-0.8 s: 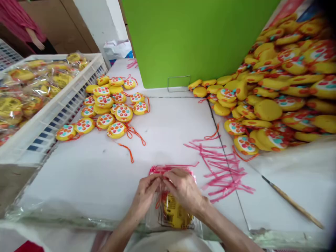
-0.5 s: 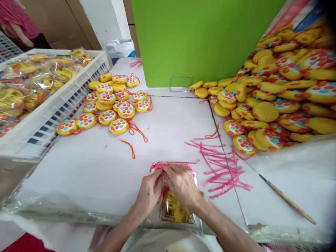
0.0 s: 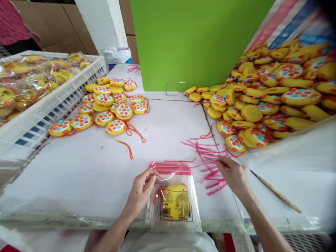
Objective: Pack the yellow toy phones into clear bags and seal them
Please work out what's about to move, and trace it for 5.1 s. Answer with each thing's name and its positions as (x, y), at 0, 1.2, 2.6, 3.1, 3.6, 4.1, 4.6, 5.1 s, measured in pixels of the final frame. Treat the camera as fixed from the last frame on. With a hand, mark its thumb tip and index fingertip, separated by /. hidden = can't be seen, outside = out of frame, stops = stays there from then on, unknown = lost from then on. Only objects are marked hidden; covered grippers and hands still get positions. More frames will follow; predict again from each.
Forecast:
yellow toy phone: (176, 202) (177, 203) (44, 129) hidden hidden hidden hidden hidden
clear bag with pink seal: (174, 197) (175, 200) (27, 134) hidden hidden hidden hidden hidden
yellow toy phone: (116, 127) (116, 127) (116, 127) (117, 126) (131, 142) (154, 173) (173, 141) (185, 153)
left hand: (157, 176)/(160, 177) (159, 178)/(159, 180) (7, 142)/outside (118, 136)/(117, 123) (130, 151)/(131, 137) (156, 185)/(158, 166) (126, 159)/(124, 148) (174, 187)/(177, 177)
right hand: (217, 162)/(215, 161) (211, 174)/(209, 172) unknown

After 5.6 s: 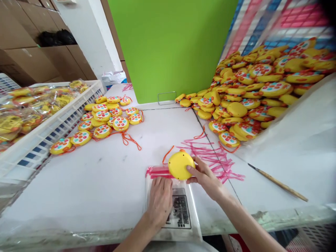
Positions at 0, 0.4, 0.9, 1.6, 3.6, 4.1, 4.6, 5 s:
yellow toy phone: (181, 165) (185, 190) (172, 178) (176, 187) hidden hidden (168, 195) (172, 196)
clear bag with pink seal: (176, 204) (171, 210) (172, 205) (173, 206) hidden hidden (157, 194) (167, 201)
left hand: (170, 186)/(174, 188) (168, 191)/(174, 187) (167, 189)/(169, 192) (160, 177)/(161, 182) unknown
right hand: (187, 165)/(187, 161) (192, 185)/(187, 180) (180, 177)/(175, 168) (180, 177)/(176, 174) unknown

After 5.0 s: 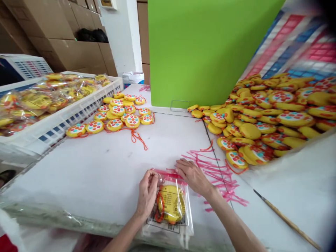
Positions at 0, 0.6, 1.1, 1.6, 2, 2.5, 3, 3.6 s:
pink adhesive backing strip: (168, 174) (170, 176) (169, 175) (155, 172) (157, 172) (224, 177) (221, 177) hidden
left hand: (158, 174)/(159, 180) (161, 175)/(162, 176) (163, 175)/(166, 179) (161, 176)/(167, 174) (161, 178)/(166, 178) (160, 177)/(163, 181) stops
right hand: (179, 170)/(176, 168) (182, 171)/(177, 170) (190, 176)/(187, 174) (163, 177)/(162, 178) (165, 173)/(164, 177) (238, 180)/(236, 180) (232, 182)/(228, 175) (229, 186)/(221, 178)

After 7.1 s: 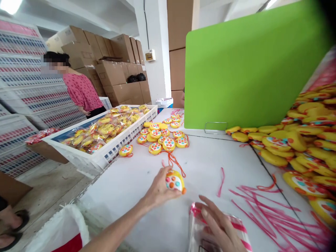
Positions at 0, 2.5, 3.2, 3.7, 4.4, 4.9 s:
yellow toy phone: (175, 182) (251, 251) outside outside (247, 244) outside
clear bag with pink seal: (215, 235) outside outside outside outside outside
left hand: (179, 192)/(172, 168) outside/(231, 243) (223, 248)/(226, 247) (217, 249)/(223, 233) (225, 249)/outside (218, 229)/(212, 228)

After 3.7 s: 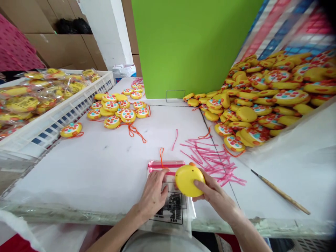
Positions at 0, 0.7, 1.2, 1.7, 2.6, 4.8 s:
yellow toy phone: (190, 181) (175, 173) (176, 179) (173, 208) (175, 202) hidden
left hand: (165, 184)/(170, 173) (168, 182)/(167, 185) (163, 171)/(161, 172) (163, 167)/(160, 166) (162, 173)/(164, 174) (70, 134)/(65, 131)
right hand: (195, 180)/(191, 167) (179, 172)/(176, 164) (182, 169)/(176, 165) (166, 184)/(169, 182) (185, 164)/(183, 166) unknown

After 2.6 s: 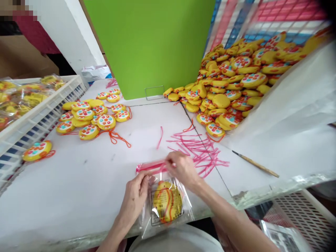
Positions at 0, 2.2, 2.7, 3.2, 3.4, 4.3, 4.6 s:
yellow toy phone: (37, 150) (38, 152) (50, 149) (95, 148) (141, 151) (164, 159) (171, 162)
clear bag with pink seal: hidden (155, 175) (155, 175) (155, 175) (155, 175) (155, 175) (161, 186)
left hand: (150, 176)/(153, 176) (34, 157)/(27, 156) (49, 154)/(44, 147) (93, 148)/(88, 140) (138, 155)/(139, 142) (136, 199)/(132, 187) (155, 198)/(148, 182)

